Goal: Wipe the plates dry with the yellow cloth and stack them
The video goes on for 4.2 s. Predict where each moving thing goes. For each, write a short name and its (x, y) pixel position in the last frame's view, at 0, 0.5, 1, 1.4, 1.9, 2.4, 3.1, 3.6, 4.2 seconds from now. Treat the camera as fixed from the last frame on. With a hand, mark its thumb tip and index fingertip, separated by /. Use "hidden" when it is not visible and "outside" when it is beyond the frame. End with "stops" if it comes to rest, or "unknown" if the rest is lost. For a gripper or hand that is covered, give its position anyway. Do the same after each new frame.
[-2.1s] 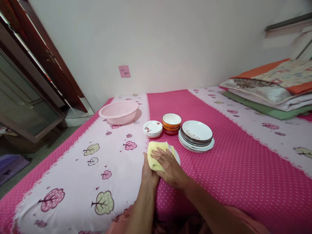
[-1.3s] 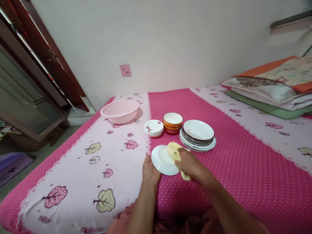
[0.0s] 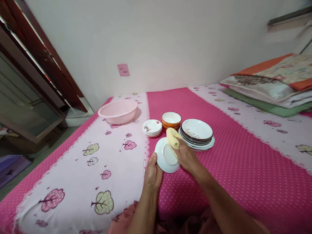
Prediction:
yellow cloth: (161, 151) (167, 155) (156, 151) (173, 135) (172, 146) (159, 157) (168, 148) (161, 149) (174, 145)
white plate with brown floral pattern: (168, 155) (157, 153) (166, 150) (172, 157) (162, 155) (161, 154) (160, 155) (170, 153) (163, 155)
left hand: (156, 151)/(159, 146) (138, 151)/(147, 145) (144, 149)/(157, 143) (166, 153)/(168, 147) (150, 153)/(153, 148) (150, 153)/(156, 147) (146, 154)/(152, 147) (157, 154)/(160, 148) (149, 150)/(156, 146)

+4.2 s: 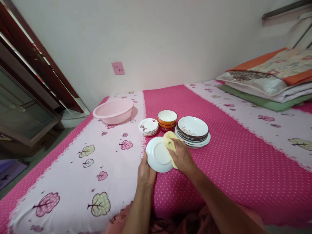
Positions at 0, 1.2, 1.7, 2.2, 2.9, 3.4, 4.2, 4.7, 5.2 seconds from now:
yellow cloth: (171, 144) (167, 143) (158, 156) (158, 148) (179, 151) (173, 147) (161, 144) (174, 149) (170, 153)
white plate with brown floral pattern: (160, 154) (164, 157) (156, 154) (164, 157) (158, 150) (161, 145) (160, 159) (150, 152) (145, 151)
left hand: (146, 150)/(153, 146) (153, 152)/(160, 146) (142, 154)/(152, 148) (150, 155)/(154, 146) (141, 149)/(147, 144) (145, 147)/(154, 144) (148, 151)/(156, 144) (136, 150)/(139, 143) (132, 151)/(135, 144)
right hand: (170, 149)/(168, 140) (163, 152)/(162, 138) (155, 173)/(147, 159) (154, 163)/(148, 149) (171, 143)/(167, 139) (167, 149)/(168, 143) (165, 159)/(155, 144) (171, 142)/(169, 139) (172, 141)/(165, 144)

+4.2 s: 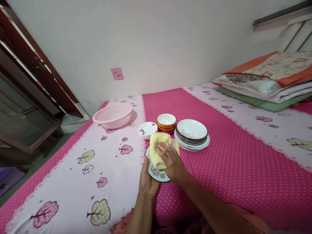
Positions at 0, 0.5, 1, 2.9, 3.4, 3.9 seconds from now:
yellow cloth: (161, 148) (173, 153) (170, 157) hidden hidden hidden
white plate with brown floral pattern: (160, 164) (150, 156) (145, 156) (188, 126) (190, 126) (191, 129)
left hand: (147, 155)/(156, 148) (136, 155)/(139, 148) (131, 155)/(134, 148) (182, 124)/(180, 125) (183, 126)/(182, 126) (157, 142)/(156, 141)
right hand: (165, 164)/(154, 148) (170, 146)/(168, 143) (171, 145)/(164, 147) unknown

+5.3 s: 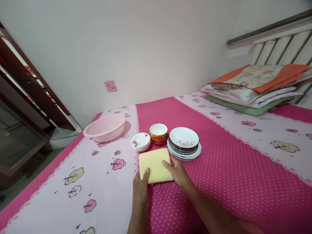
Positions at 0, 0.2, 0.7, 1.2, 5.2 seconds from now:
yellow cloth: (155, 166) (152, 165) (193, 132) (193, 122) (184, 134)
right hand: (162, 161)/(160, 159) (162, 164)/(160, 160) (202, 136)/(201, 133) (201, 122)/(200, 119) (205, 138)/(197, 137)

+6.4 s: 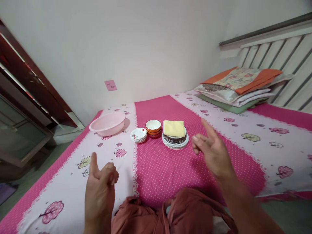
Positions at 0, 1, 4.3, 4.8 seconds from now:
yellow cloth: (174, 129) (174, 129) (105, 157) (102, 156)
stack of large plates: (175, 138) (175, 138) (111, 169) (109, 166)
left hand: (116, 165)/(99, 152) (143, 172)/(138, 158) (89, 165)/(97, 165) (88, 162)/(93, 162)
right hand: (193, 137)/(199, 121) (171, 163)/(166, 151) unknown

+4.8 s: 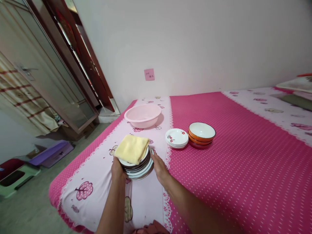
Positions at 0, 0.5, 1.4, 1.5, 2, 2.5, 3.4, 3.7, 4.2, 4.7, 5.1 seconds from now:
stack of small red-flowered saucers: (177, 138) (177, 138) (175, 136) (174, 136) (160, 134) (148, 133) stops
stack of orange bowls: (201, 135) (201, 135) (201, 135) (201, 135) (201, 135) (201, 135) (201, 135) (201, 135) (193, 136) (185, 137) (169, 141)
left hand: (117, 151)/(122, 152) (139, 154)/(139, 148) (168, 156)/(168, 157) (169, 156)/(169, 157) (168, 156)/(168, 157) (165, 157)/(167, 157) (162, 160)/(163, 158) (164, 160)/(165, 158) (166, 161)/(168, 159) (168, 161)/(169, 160) (163, 162)/(164, 159)
right hand: (150, 153)/(151, 149) (161, 156)/(159, 152) (177, 137)/(176, 139) (177, 136)/(176, 139) (163, 134)/(162, 136) (152, 133)/(152, 134) (172, 149)/(171, 149) (222, 135)/(213, 139) unknown

